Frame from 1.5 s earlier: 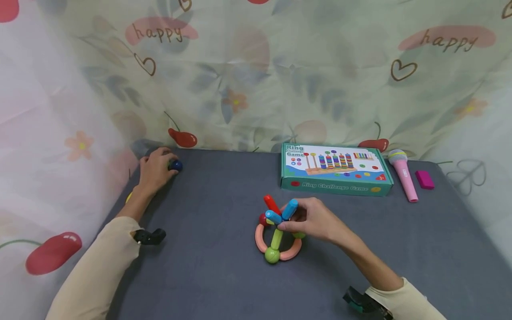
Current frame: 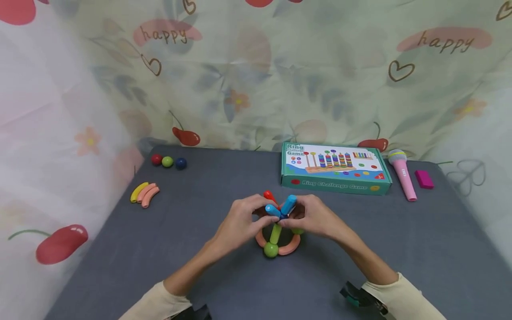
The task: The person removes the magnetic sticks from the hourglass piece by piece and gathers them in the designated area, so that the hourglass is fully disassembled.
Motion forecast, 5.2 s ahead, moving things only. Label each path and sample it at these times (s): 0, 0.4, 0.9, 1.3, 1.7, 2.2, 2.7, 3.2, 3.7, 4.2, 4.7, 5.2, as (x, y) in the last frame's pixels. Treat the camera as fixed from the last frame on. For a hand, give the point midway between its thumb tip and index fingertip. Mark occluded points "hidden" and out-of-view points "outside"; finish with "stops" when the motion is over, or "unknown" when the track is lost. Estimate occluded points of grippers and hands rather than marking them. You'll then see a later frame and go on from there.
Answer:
light blue magnetic stick: (273, 211) (272, 211) (217, 199) (128, 213) (120, 220) stops
red magnetic stick: (270, 197) (270, 197) (270, 197) (270, 197) (270, 197) (270, 197) (270, 197) (273, 200) (272, 203) (271, 206) (266, 203) (210, 204)
left hand: (277, 215) (275, 213) (220, 206) (136, 218) (125, 223) (142, 203) (264, 205) (273, 204) (275, 205) (273, 208) (269, 204) (212, 208)

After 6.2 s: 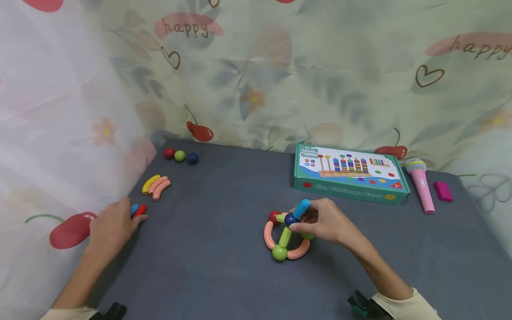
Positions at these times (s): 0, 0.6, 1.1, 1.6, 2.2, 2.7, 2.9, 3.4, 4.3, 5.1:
light blue magnetic stick: (301, 209) (301, 209) (301, 209) (296, 217) (295, 216) (276, 205) (242, 201) (159, 207) (144, 214) (144, 217)
left hand: (144, 215) (141, 215) (229, 202) (291, 220) (293, 217) (276, 208) (242, 205) (163, 211) (149, 217) (282, 221)

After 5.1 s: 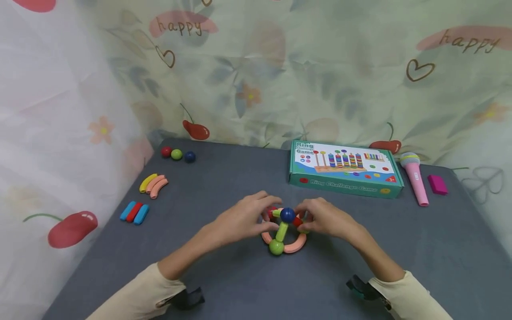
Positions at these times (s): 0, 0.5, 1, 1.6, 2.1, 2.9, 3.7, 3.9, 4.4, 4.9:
dark blue magnetic ball: (287, 214) (290, 216) (290, 217) (292, 221) (275, 210) (204, 156) (196, 159) stops
left hand: (278, 215) (294, 220) (295, 220) (297, 223) (283, 213) (211, 157) (203, 158) (202, 158) (229, 164) (282, 234)

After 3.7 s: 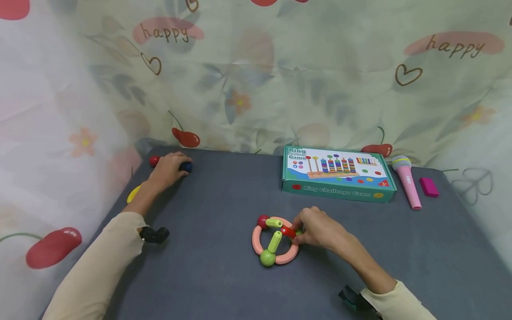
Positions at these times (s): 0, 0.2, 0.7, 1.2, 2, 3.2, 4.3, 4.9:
lime green magnetic stick: (274, 242) (274, 242) (274, 242) (276, 241) (275, 241) (147, 226) (135, 227) (134, 228)
left hand: (194, 166) (193, 165) (221, 171) (276, 243) (276, 246) (153, 231) (135, 232) (249, 221)

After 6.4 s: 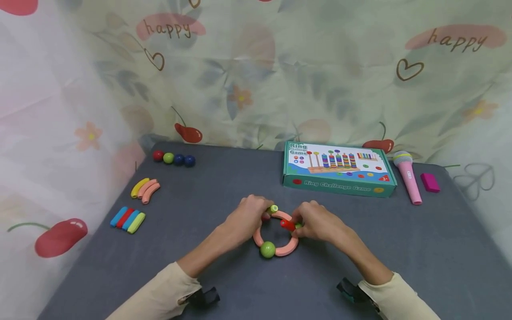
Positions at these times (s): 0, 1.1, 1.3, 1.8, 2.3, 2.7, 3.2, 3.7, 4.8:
lime green magnetic stick: (272, 209) (221, 209) (199, 211) (153, 225) (144, 222) (145, 220) (141, 224) stops
red magnetic stick: (288, 225) (288, 225) (288, 225) (288, 225) (288, 225) (288, 225) (288, 225) (288, 224) (285, 212)
left hand: (269, 214) (221, 215) (201, 216) (156, 228) (145, 227) (147, 224) (218, 220) (288, 223) (285, 212)

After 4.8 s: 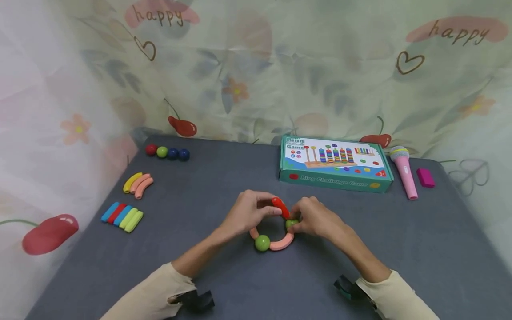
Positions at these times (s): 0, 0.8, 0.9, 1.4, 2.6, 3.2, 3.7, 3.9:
red magnetic stick: (281, 208) (215, 208) (199, 213) (155, 221) (139, 225) stops
left hand: (281, 209) (218, 211) (202, 215) (159, 227) (254, 210) (262, 219) stops
right hand: (286, 225) (285, 224) (285, 224) (285, 224) (282, 215) (264, 226) stops

